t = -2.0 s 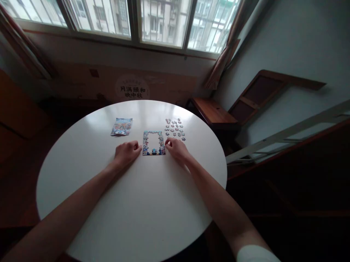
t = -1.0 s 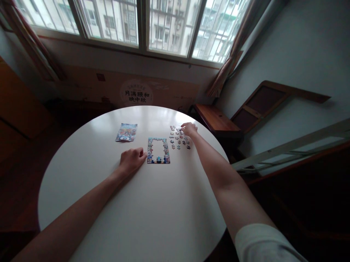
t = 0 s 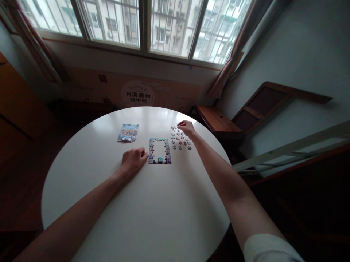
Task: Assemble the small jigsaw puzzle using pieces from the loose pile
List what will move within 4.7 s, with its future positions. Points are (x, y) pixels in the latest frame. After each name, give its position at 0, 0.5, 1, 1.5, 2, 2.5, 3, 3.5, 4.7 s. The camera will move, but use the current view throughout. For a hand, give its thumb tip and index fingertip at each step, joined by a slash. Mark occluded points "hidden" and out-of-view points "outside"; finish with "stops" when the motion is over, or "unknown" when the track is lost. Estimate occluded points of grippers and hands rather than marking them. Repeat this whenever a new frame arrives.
small jigsaw puzzle piece: (178, 127) (164, 151) (160, 154) (158, 155) (159, 152) stops
left hand: (147, 152)/(143, 157) (151, 150)/(150, 152) (156, 156)/(155, 155) (156, 157)/(155, 156) (155, 154)/(154, 154) stops
right hand: (178, 128)/(177, 126) (165, 145)/(166, 146) (160, 154)/(160, 153) (158, 155)/(159, 154) (161, 152)/(161, 152) stops

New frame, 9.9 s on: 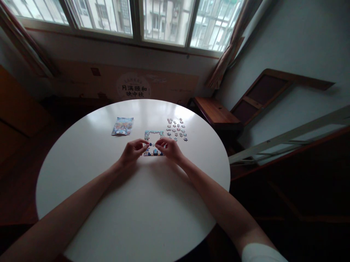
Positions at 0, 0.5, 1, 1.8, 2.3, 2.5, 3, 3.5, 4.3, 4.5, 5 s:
small jigsaw puzzle piece: (150, 144) (151, 145) (150, 145) (151, 144) (150, 145) (150, 144) (150, 144) (152, 146) (159, 138) (167, 134) (159, 139)
right hand: (155, 145)/(155, 146) (155, 145)/(155, 146) (156, 145)/(156, 146) (155, 145)/(155, 146) (155, 145)/(155, 146) (155, 146)/(155, 146) (155, 146)/(155, 146) (157, 147)/(156, 149) (164, 140)/(163, 141) (171, 136)/(170, 137) (164, 140)/(164, 141)

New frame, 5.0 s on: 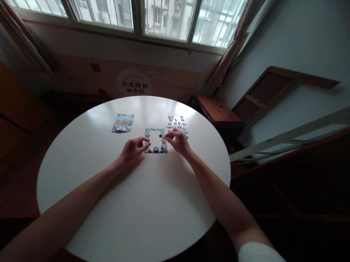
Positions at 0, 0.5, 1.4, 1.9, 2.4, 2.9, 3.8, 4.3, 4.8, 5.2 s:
small jigsaw puzzle piece: (160, 136) (152, 143) stops
right hand: (165, 137)/(165, 138) (157, 144)/(156, 147) (156, 144)/(154, 144) (155, 146)/(154, 145) (154, 147)/(154, 147) (154, 147)/(154, 146) (155, 146)/(152, 144) (155, 148)/(152, 145) stops

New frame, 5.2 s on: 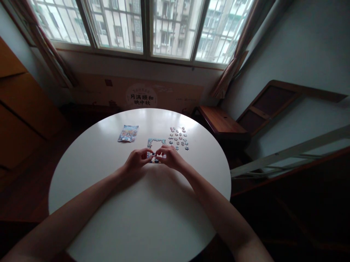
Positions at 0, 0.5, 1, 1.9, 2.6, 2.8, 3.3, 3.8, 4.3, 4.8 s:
right hand: (156, 157)/(155, 156) (156, 156)/(155, 157) (156, 155)/(156, 156) (160, 151)/(159, 152) (156, 155)/(155, 156) (156, 155)/(155, 157) (156, 156)/(156, 157) (156, 157)/(155, 159) (156, 158)/(155, 159) (156, 154)/(156, 156)

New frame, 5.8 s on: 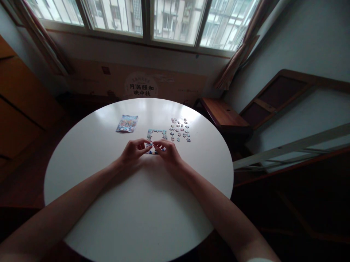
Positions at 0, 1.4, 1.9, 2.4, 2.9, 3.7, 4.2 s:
right hand: (154, 146)/(151, 145) (157, 143)/(155, 140) (155, 144)/(153, 142) (156, 145)/(155, 145) (155, 146)/(154, 146) (156, 148)/(152, 148) (157, 149)/(152, 150)

